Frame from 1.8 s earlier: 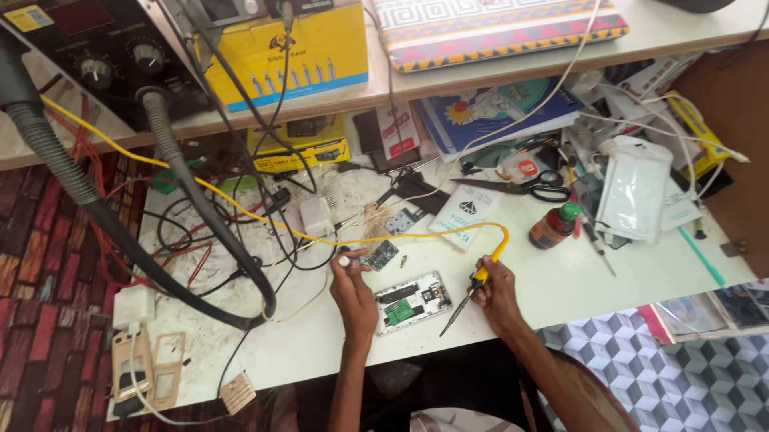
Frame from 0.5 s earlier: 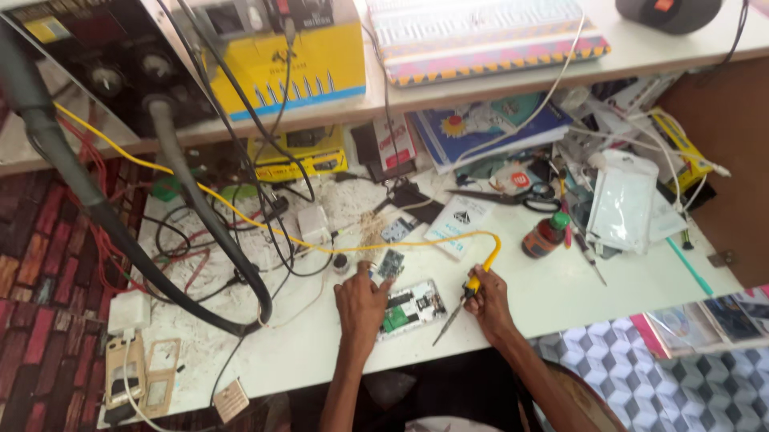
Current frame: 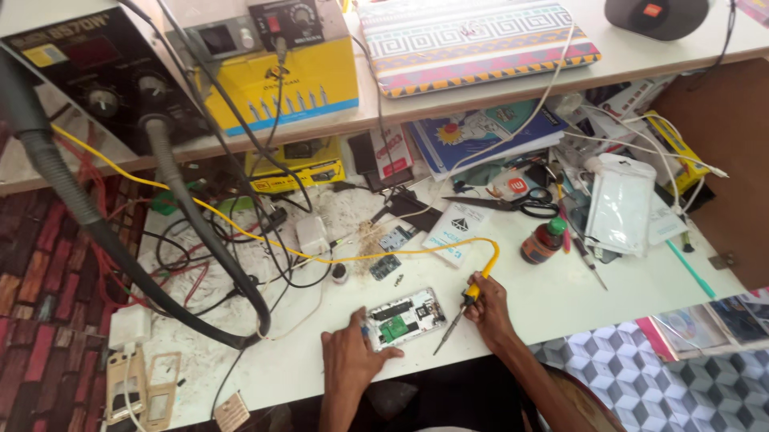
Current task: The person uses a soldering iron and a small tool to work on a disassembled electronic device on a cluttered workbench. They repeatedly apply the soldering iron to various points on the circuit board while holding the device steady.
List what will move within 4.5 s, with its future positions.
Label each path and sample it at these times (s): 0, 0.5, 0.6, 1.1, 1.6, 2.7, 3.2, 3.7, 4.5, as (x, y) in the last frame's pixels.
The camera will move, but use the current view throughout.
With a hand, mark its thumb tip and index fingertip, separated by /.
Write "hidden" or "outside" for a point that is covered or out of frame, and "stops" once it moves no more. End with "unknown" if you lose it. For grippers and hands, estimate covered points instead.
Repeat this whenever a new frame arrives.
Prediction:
small blue screwdriver: (364, 329) (375, 339) (374, 333) (352, 341) (348, 329) (372, 321) (363, 338) (345, 347) (356, 346)
left hand: (403, 351)/(361, 304) (399, 341)/(373, 314) (397, 340)/(374, 312) (366, 328)/(356, 314) (340, 327)/(352, 323) (365, 317)/(380, 310) (362, 335)/(368, 326) (328, 345)/(340, 330) (353, 348)/(348, 334)

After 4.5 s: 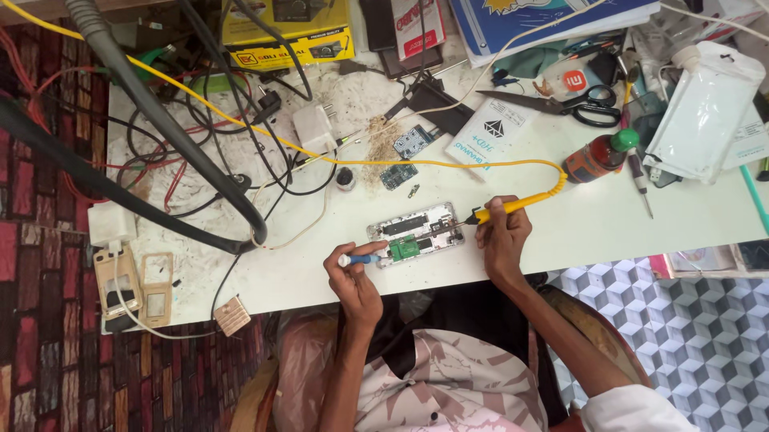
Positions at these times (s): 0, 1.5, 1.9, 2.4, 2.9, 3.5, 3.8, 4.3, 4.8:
yellow soldering iron: (483, 216) (478, 215) (478, 215) (476, 215) (477, 216) (478, 215) (479, 216) (478, 219) (470, 234)
right hand: (498, 196)/(488, 205) (489, 196)/(481, 206) (489, 197)/(481, 206) (489, 198)/(481, 208) (490, 198)/(482, 207) (491, 197)/(482, 207) (493, 198)/(483, 209) (490, 202)/(483, 210) (478, 221)/(475, 227)

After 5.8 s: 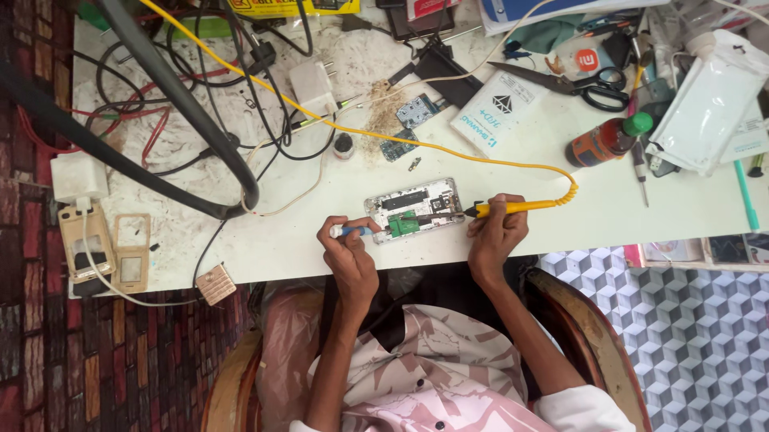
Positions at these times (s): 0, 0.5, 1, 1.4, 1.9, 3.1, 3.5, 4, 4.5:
yellow soldering iron: (483, 210) (482, 217) (461, 220) (445, 212) (437, 214) (423, 173) (433, 178) (451, 183) (463, 194)
small blue screwdriver: (354, 230) (355, 231) (357, 232) (355, 220) (306, 239) stops
left hand: (353, 228)/(346, 217) (353, 227)/(345, 216) (355, 226)/(351, 217) (358, 247)/(369, 234) (333, 257)/(361, 227) (492, 414)/(510, 415) (495, 403)/(503, 403) (403, 395)/(411, 388) (468, 402)/(465, 398)
right hand: (502, 196)/(492, 202) (499, 204)/(492, 209) (465, 207)/(468, 212) (427, 204)/(436, 214) (420, 206)/(429, 217) (404, 168)/(412, 176) (416, 172)/(422, 181) (434, 177)/(437, 185) (447, 189)/(451, 194)

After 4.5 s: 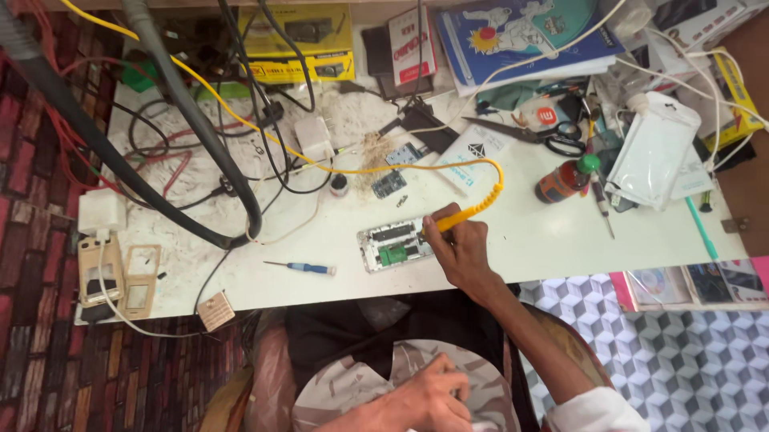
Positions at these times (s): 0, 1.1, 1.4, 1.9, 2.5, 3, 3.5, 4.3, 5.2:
yellow soldering iron: (442, 224) (453, 234) (465, 228) (485, 214) (472, 215) (477, 216) (473, 219) (464, 223) (453, 223)
small blue screwdriver: (302, 266) (334, 259) (344, 257) (358, 252) (357, 257) (338, 254) (340, 260) (330, 256) (343, 253)
left hand: outside/(454, 430) (332, 270)/(335, 256) (340, 265)/(339, 252) (354, 257)/(358, 250) (352, 259)/(353, 251) (327, 255)/(329, 245) (331, 262)/(332, 252) (318, 258)/(322, 249) (338, 256)/(337, 244)
right hand: (428, 221)/(431, 225) (463, 223)/(464, 226) (480, 217)/(482, 218) (506, 192)/(494, 195) (491, 198)/(482, 202) (496, 197)/(486, 205) (495, 202)/(487, 205) (481, 206)/(476, 211) (465, 209)/(464, 212)

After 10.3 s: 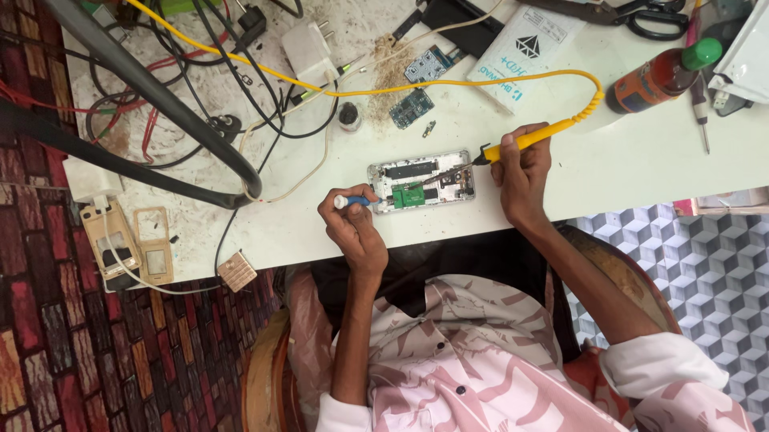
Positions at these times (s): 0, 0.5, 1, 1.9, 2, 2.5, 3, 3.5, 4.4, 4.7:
yellow soldering iron: (493, 154) (490, 158) (493, 157) (492, 151) (501, 143) (524, 136) (513, 136) (512, 138) (491, 153) (492, 154)
right hand: (508, 137)/(513, 137) (505, 142)/(511, 142) (509, 140)/(515, 139) (511, 130)/(511, 129) (521, 121)/(514, 124) (556, 102)/(526, 110) (538, 109)/(518, 119) (538, 106)/(517, 120) (504, 131)/(497, 139) (504, 131)/(498, 138)

